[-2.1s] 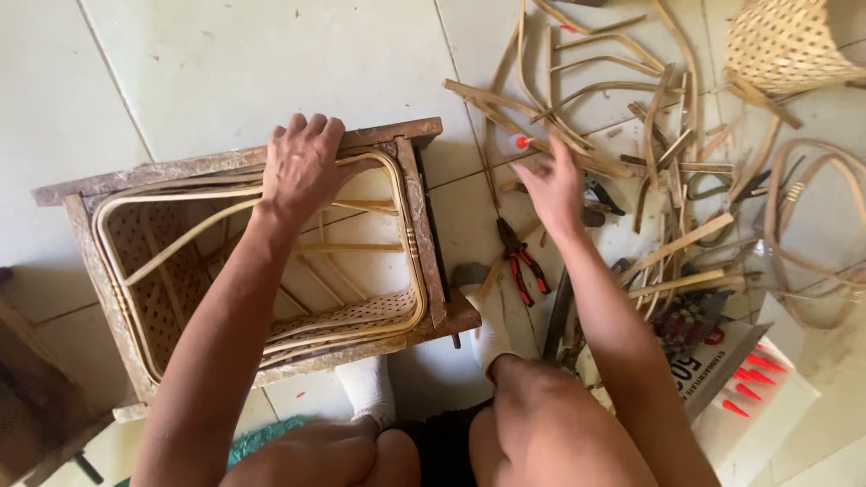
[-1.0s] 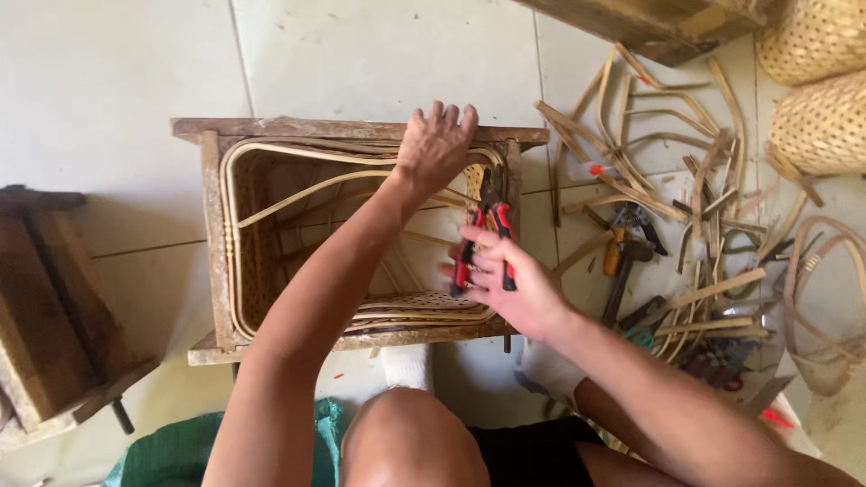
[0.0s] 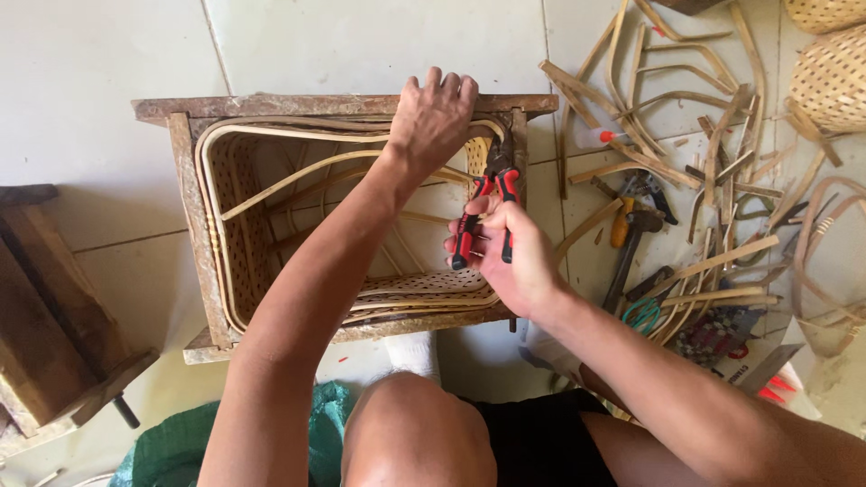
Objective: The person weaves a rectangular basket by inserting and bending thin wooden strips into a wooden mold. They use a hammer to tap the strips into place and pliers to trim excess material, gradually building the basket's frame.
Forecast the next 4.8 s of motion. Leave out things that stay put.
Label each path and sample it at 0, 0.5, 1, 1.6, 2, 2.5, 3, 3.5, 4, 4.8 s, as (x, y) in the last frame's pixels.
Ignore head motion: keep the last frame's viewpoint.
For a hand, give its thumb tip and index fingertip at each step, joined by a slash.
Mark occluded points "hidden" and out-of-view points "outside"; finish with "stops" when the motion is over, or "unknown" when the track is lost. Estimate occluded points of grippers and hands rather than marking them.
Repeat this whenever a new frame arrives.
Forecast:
red and black pliers: (490, 203) (494, 201) (497, 183) (305, 302) (288, 319) (276, 328) (289, 247) (266, 237) (599, 174) (562, 257)
left hand: (483, 134)/(459, 82) (480, 142)/(425, 95) (449, 131)/(397, 86) (266, 343)/(265, 370) (261, 331)/(264, 365) (266, 329)/(265, 366) (242, 314)/(152, 318) (247, 245)/(213, 264) (244, 244)/(212, 267) (245, 278)/(148, 279)
right hand: (493, 219)/(474, 212) (495, 214)/(474, 199) (486, 238)/(462, 206) (359, 314)/(360, 300) (335, 326)/(350, 309) (330, 336)/(348, 319) (336, 284)/(327, 271) (311, 260)/(337, 246) (609, 229)/(595, 211) (605, 250)/(622, 235)

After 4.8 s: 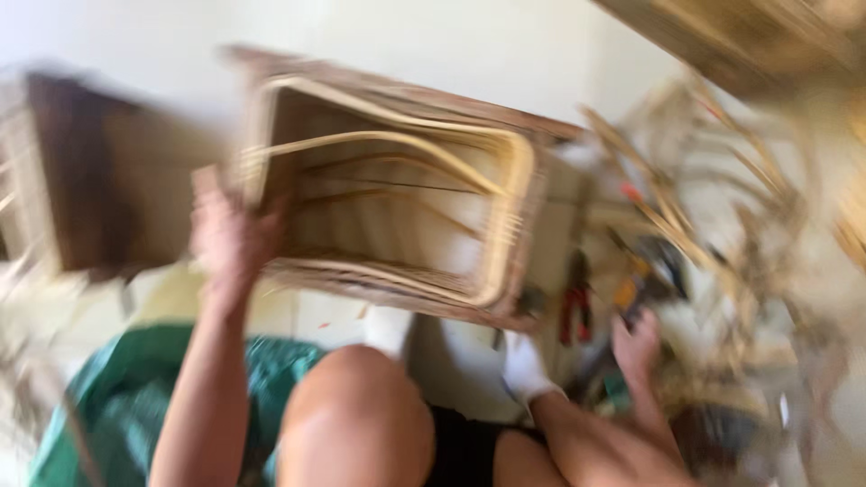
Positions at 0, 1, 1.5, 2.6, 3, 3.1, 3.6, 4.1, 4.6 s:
dark-handled hammer: (625, 325) (247, 202) (271, 163) (320, 42) (283, 106) (372, 124) (582, 305) (557, 286) (563, 322)
left hand: (284, 206)/(210, 177) (271, 216)/(254, 224) (277, 219)/(254, 219) (294, 153)/(264, 157) (292, 145)/(264, 150) (287, 150)/(260, 153) (407, 302)/(414, 243) (405, 292)/(408, 257) (412, 285)/(415, 252)
right hand: (614, 310)/(635, 301) (250, 211)/(248, 190) (277, 175)/(278, 162) (315, 52)/(326, 64) (283, 122)/(286, 97) (381, 157)/(381, 119) (569, 326)/(571, 308) (553, 290)/(556, 268) (563, 330)/(561, 318)

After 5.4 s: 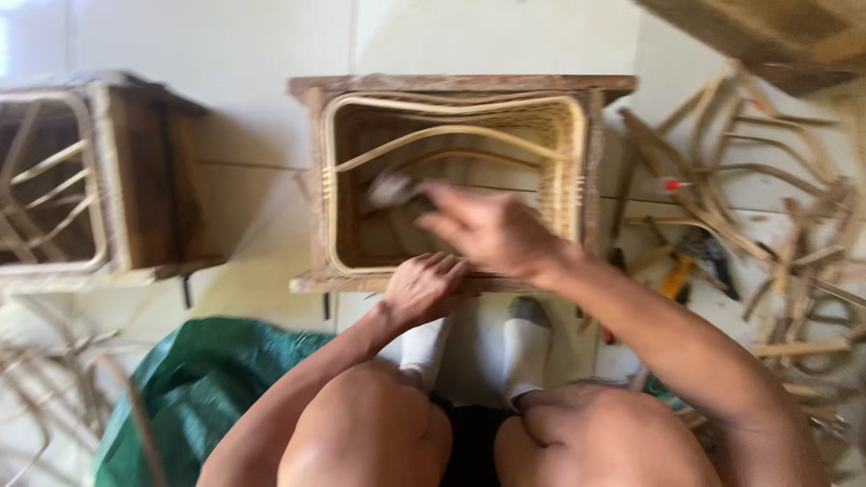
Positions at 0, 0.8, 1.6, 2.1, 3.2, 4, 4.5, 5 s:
dark-handled hammer: (426, 203) (621, 365) (587, 372) (577, 361) stops
wooden-handled knife: (690, 341) (690, 341) (690, 341) (690, 341) (670, 58) (583, 12) (794, 257) (685, 362)
left hand: (465, 298)/(466, 268) (500, 128)/(464, 65) (497, 136)/(457, 94) (493, 111)/(441, 87) (518, 118)/(462, 84) (511, 125)/(458, 88) (504, 122)/(451, 95) (499, 121)/(445, 100)
right hand: (432, 225)/(429, 196) (627, 343)/(623, 340) (600, 337)/(607, 336) (630, 326)/(645, 328) (589, 73)/(602, 93) (549, 55)/(560, 49) (793, 242)/(778, 252) (762, 251)/(760, 254)

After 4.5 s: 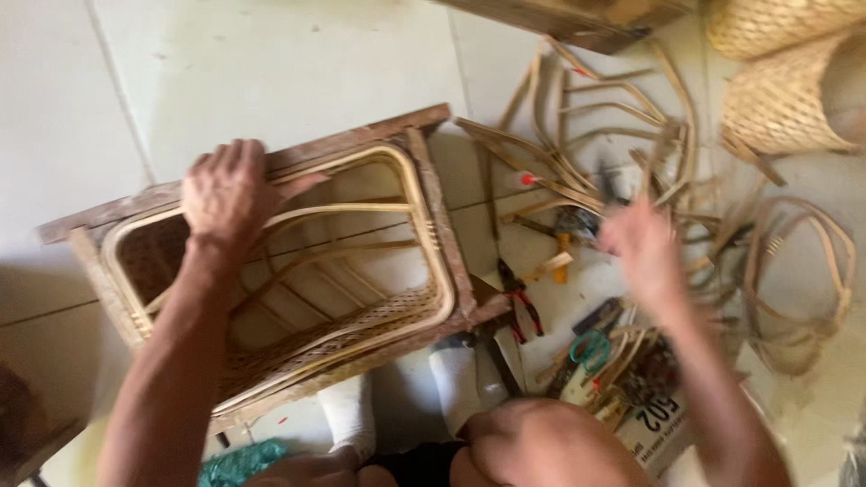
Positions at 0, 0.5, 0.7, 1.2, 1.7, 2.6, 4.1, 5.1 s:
wooden-handled knife: (620, 216) (586, 317) stops
bent bamboo strip: hidden hidden hidden (480, 140) (229, 262) (259, 283) (265, 251) (265, 251)
curved bamboo strip: hidden hidden hidden hidden hidden hidden (532, 73) (568, 51)
left hand: (315, 183)/(252, 170) (312, 181)/(245, 179) (287, 196)/(205, 136) (188, 342)/(166, 357) (139, 339)/(100, 335) (136, 345)/(87, 331) (155, 343)/(115, 337) (155, 348)/(132, 341)
right hand: (609, 210)/(603, 220) (606, 204)/(606, 207) (581, 138)/(576, 125) (447, 141)/(423, 117) (110, 287)/(75, 271) (140, 333)/(131, 317) (519, 90)/(531, 95) (579, 86)/(576, 61)

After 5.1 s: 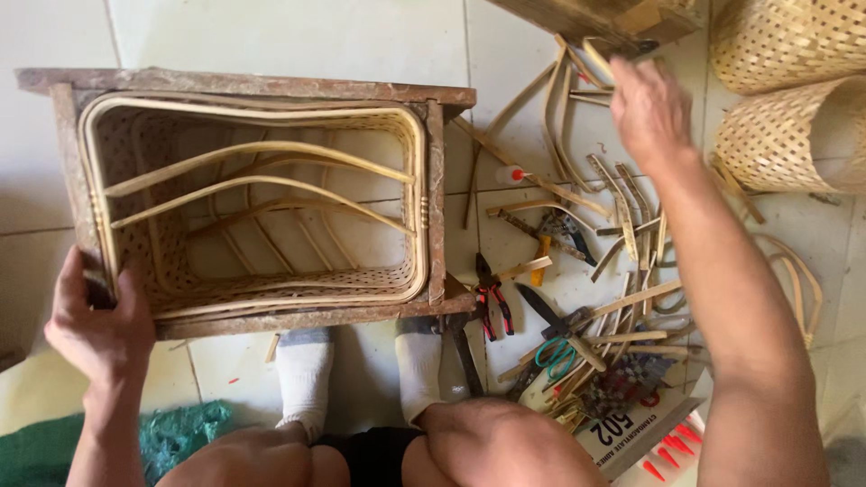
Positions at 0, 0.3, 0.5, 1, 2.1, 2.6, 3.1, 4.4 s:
long bent bamboo strip: (530, 173) (518, 151) (507, 127) (354, 148) (280, 236) (296, 234) (285, 233) (304, 225)
left hand: (121, 273)/(97, 260) (137, 273)/(102, 265) (134, 283)/(34, 265) (127, 286)/(71, 264) (119, 294)/(68, 276) (119, 292)/(102, 271) (128, 287)/(39, 259) (377, 132)/(318, 99)
right hand: (605, 98)/(608, 73) (512, 138)/(505, 129) (519, 118)/(508, 107) (306, 132)/(279, 98) (128, 264)/(98, 248) (145, 284)/(135, 272) (160, 267)/(127, 228) (570, 247)/(562, 241)

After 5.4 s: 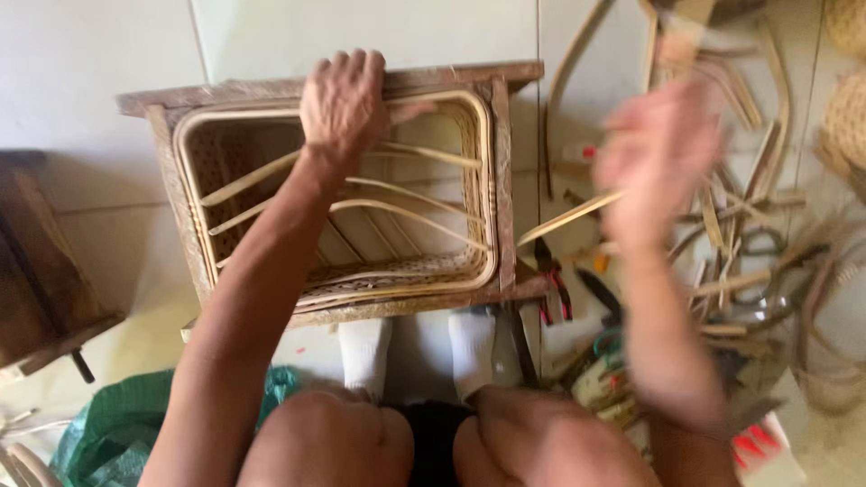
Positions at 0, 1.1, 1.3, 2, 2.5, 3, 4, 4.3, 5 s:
wooden-handled knife: (612, 304) (612, 304) (612, 304) (615, 317) (523, 339) (550, 349) (530, 343) (618, 402) (598, 333)
short bent bamboo strip: (609, 196) (503, 220) (602, 233) (667, 253) (667, 253) (667, 253) (667, 253) (667, 253) hidden
left hand: (428, 116)/(369, 75) (410, 321)/(407, 303) (406, 321)/(403, 302) (399, 323)/(394, 307) (406, 317)/(396, 308) (410, 311)/(398, 301) (409, 324)/(395, 297) (397, 317)/(392, 300) (396, 332)/(389, 300)
right hand: (655, 104)/(634, 101) (510, 156)/(506, 123) (580, 163)/(585, 131) (604, 311)/(612, 300) (508, 352)/(489, 321) (516, 338)/(482, 299) (498, 344)/(474, 313) (540, 374)/(511, 336) (652, 206)/(652, 207)

